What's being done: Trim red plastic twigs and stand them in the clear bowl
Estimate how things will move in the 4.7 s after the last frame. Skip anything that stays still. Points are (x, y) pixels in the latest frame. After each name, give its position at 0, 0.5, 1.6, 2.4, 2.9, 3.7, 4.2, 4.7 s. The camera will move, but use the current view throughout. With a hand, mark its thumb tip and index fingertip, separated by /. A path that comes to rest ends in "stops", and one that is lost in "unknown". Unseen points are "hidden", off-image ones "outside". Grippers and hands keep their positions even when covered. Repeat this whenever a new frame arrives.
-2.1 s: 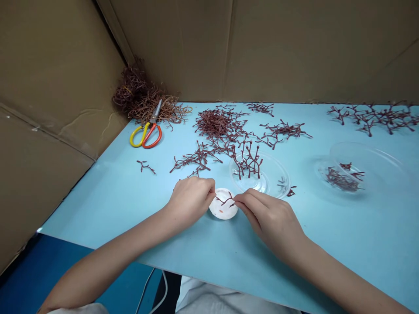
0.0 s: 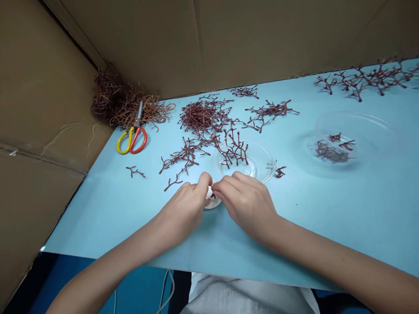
red branching plastic twig: (213, 194) (213, 186) (205, 197) (231, 183) (293, 208) (286, 140) (286, 117) (275, 163)
small red forked twig tip: hidden hidden hidden hidden hidden hidden (288, 170) (314, 167)
left hand: (203, 196)/(209, 194) (194, 188)/(200, 179) (195, 189)/(198, 196) (188, 177)/(193, 175) (289, 228)/(286, 225) (315, 148)/(274, 160) (292, 137)/(275, 152) (279, 183)/(266, 183)
right hand: (216, 185)/(216, 192) (224, 181)/(221, 187) (217, 199)/(215, 205) (249, 194)/(243, 198) (292, 234)/(283, 231) (318, 176)/(309, 178) (295, 167)/(289, 173) (317, 163)/(313, 171)

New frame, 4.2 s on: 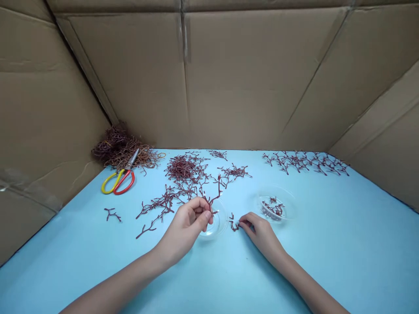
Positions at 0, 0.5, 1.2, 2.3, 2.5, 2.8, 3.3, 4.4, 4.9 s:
red branching plastic twig: (215, 197) (213, 223) (227, 245) (225, 232) (217, 204) (217, 194) (217, 205) (216, 207) (208, 195)
small red forked twig tip: (238, 225) (248, 225) (236, 253) (228, 246) (220, 218) (218, 206) (219, 219) (223, 217) (230, 247)
left hand: (215, 210)/(210, 217) (213, 238)/(208, 237) (226, 259)/(219, 264) (225, 245)/(214, 249) (216, 221)/(206, 223) (217, 210)/(207, 214) (211, 224)/(203, 225) (210, 224)/(202, 226) (202, 214)/(194, 216)
right hand: (242, 223)/(239, 227) (249, 222)/(248, 228) (240, 255)/(238, 261) (230, 242)/(227, 249) (224, 218)/(220, 226) (222, 208)/(216, 213) (226, 217)/(219, 223) (230, 215)/(224, 223) (230, 239)/(228, 241)

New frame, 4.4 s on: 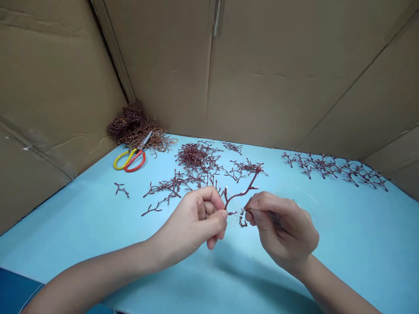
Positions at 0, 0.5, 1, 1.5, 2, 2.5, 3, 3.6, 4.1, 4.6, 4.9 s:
red branching plastic twig: (238, 194) (230, 180) (234, 184) (234, 184) (237, 191) (237, 188) (235, 185) (239, 192) (241, 195) (240, 197) (238, 211)
small red forked twig tip: (247, 207) (239, 241) (239, 241) (239, 241) (239, 241) (239, 240) (257, 229) (241, 206) (239, 210) (238, 211) (237, 226)
left hand: (229, 213)/(218, 212) (220, 200)/(211, 200) (222, 202)/(217, 204) (222, 201)/(217, 202) (228, 206)/(224, 209) (228, 205)/(222, 209) (226, 201)/(221, 203) (226, 204)/(222, 206) (229, 209)/(224, 210) (228, 210)/(223, 210) (231, 223)/(226, 224)
right hand: (253, 207)/(251, 213) (240, 233)/(237, 235) (252, 232)/(260, 239) (262, 218)/(261, 239) (240, 243)/(236, 245) (242, 242)/(237, 244) (259, 223)/(249, 228) (245, 201)/(239, 217) (242, 204)/(235, 218) (242, 206)/(234, 220) (242, 220)/(235, 232)

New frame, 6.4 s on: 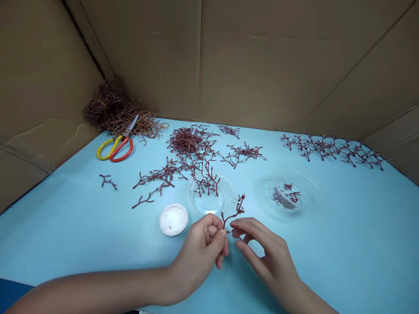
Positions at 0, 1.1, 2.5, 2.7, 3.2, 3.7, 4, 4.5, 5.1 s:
red branching plastic twig: (232, 216) (236, 226) (245, 240) (243, 233) (237, 228) (240, 255) (246, 277) (242, 279) (243, 279)
small red forked twig tip: (236, 233) (232, 241) (228, 239) (222, 233) (222, 248) (223, 265) (227, 285) (222, 289) (223, 292)
small red forked twig tip: hidden hidden hidden hidden (247, 209) (251, 223) (251, 240) (241, 255) (240, 256)
left hand: (230, 226)/(222, 233) (235, 233)/(225, 242) (232, 249)/(235, 252) (228, 243)/(231, 247) (223, 236)/(222, 243) (220, 247)/(219, 261) (227, 263)/(217, 277) (224, 270)/(217, 275) (222, 272)/(217, 276)
right hand: (237, 239)/(229, 228) (238, 240)/(234, 248) (266, 233)/(262, 238) (264, 214)/(252, 210) (251, 210)/(248, 215) (256, 225)/(262, 235) (252, 240)/(257, 249) (240, 254)/(244, 263) (242, 255)/(246, 266)

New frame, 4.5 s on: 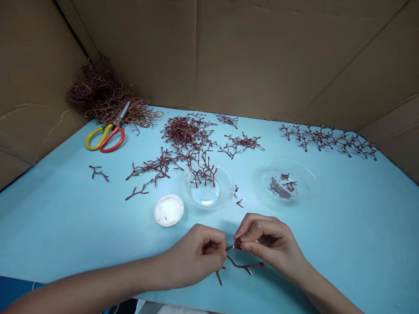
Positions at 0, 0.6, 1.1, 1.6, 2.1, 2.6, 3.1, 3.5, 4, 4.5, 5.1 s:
red branching plastic twig: (239, 266) (239, 266) (236, 265) (241, 257) (240, 250) (239, 241) (242, 241) (240, 249) (236, 242) (231, 235) (232, 237)
small red forked twig tip: (219, 277) (219, 279) (217, 281) (225, 269) (227, 264) (228, 257) (225, 260) (223, 263) stops
small red forked twig tip: (238, 244) (237, 245) (233, 247) (233, 239) (232, 235) (229, 228) (231, 231) (224, 234) (219, 230) (216, 226) (218, 227)
small red forked twig tip: (240, 203) (240, 203) (240, 203) (240, 203) (239, 206) (256, 233) (257, 235) (259, 235) (259, 226) (242, 238) (237, 238)
left hand: (221, 258)/(214, 263) (219, 260)/(213, 264) (215, 260)/(207, 262) (222, 250)/(212, 257) (229, 248)/(219, 258) (229, 238)/(217, 251) (222, 242)/(229, 247) (219, 237)/(229, 242) (220, 238)/(228, 242) (221, 233)/(226, 240) (222, 234)/(226, 243)
right hand: (237, 243)/(241, 252) (239, 244)/(243, 254) (232, 247)/(238, 258) (251, 208)/(244, 204) (244, 207)/(240, 213) (255, 232)/(256, 236) (255, 233)/(259, 239) (259, 232)/(263, 243) (256, 225)/(261, 228) (240, 242)/(244, 239) (234, 245)/(238, 250)

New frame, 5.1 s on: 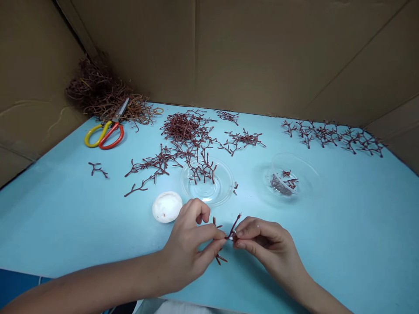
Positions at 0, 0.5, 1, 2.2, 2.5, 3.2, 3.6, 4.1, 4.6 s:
red branching plastic twig: (230, 234) (228, 234) (231, 238) (230, 240) (227, 239) (219, 226) (219, 230) (215, 231) (214, 231)
small red forked twig tip: (220, 259) (219, 259) (218, 259) (216, 253) (211, 252) (205, 237) (207, 244) stops
small red forked twig tip: (235, 190) (235, 190) (235, 190) (235, 190) (235, 190) (241, 224) (233, 227) (228, 231) (226, 230)
left hand: (220, 231)/(224, 240) (219, 231)/(223, 245) (219, 233)/(224, 246) (224, 234)/(232, 242) (219, 231)/(226, 239) (212, 219)/(222, 227) (214, 220)/(221, 229) (214, 225)/(221, 234) (216, 226)/(221, 237)
right hand: (232, 241)/(236, 247) (228, 238)/(234, 246) (235, 236)/(231, 233) (243, 237)/(235, 242) (241, 194)/(238, 191) (240, 220)/(240, 226) (234, 229)/(236, 236) (230, 228)/(230, 236) (228, 228)/(228, 235)

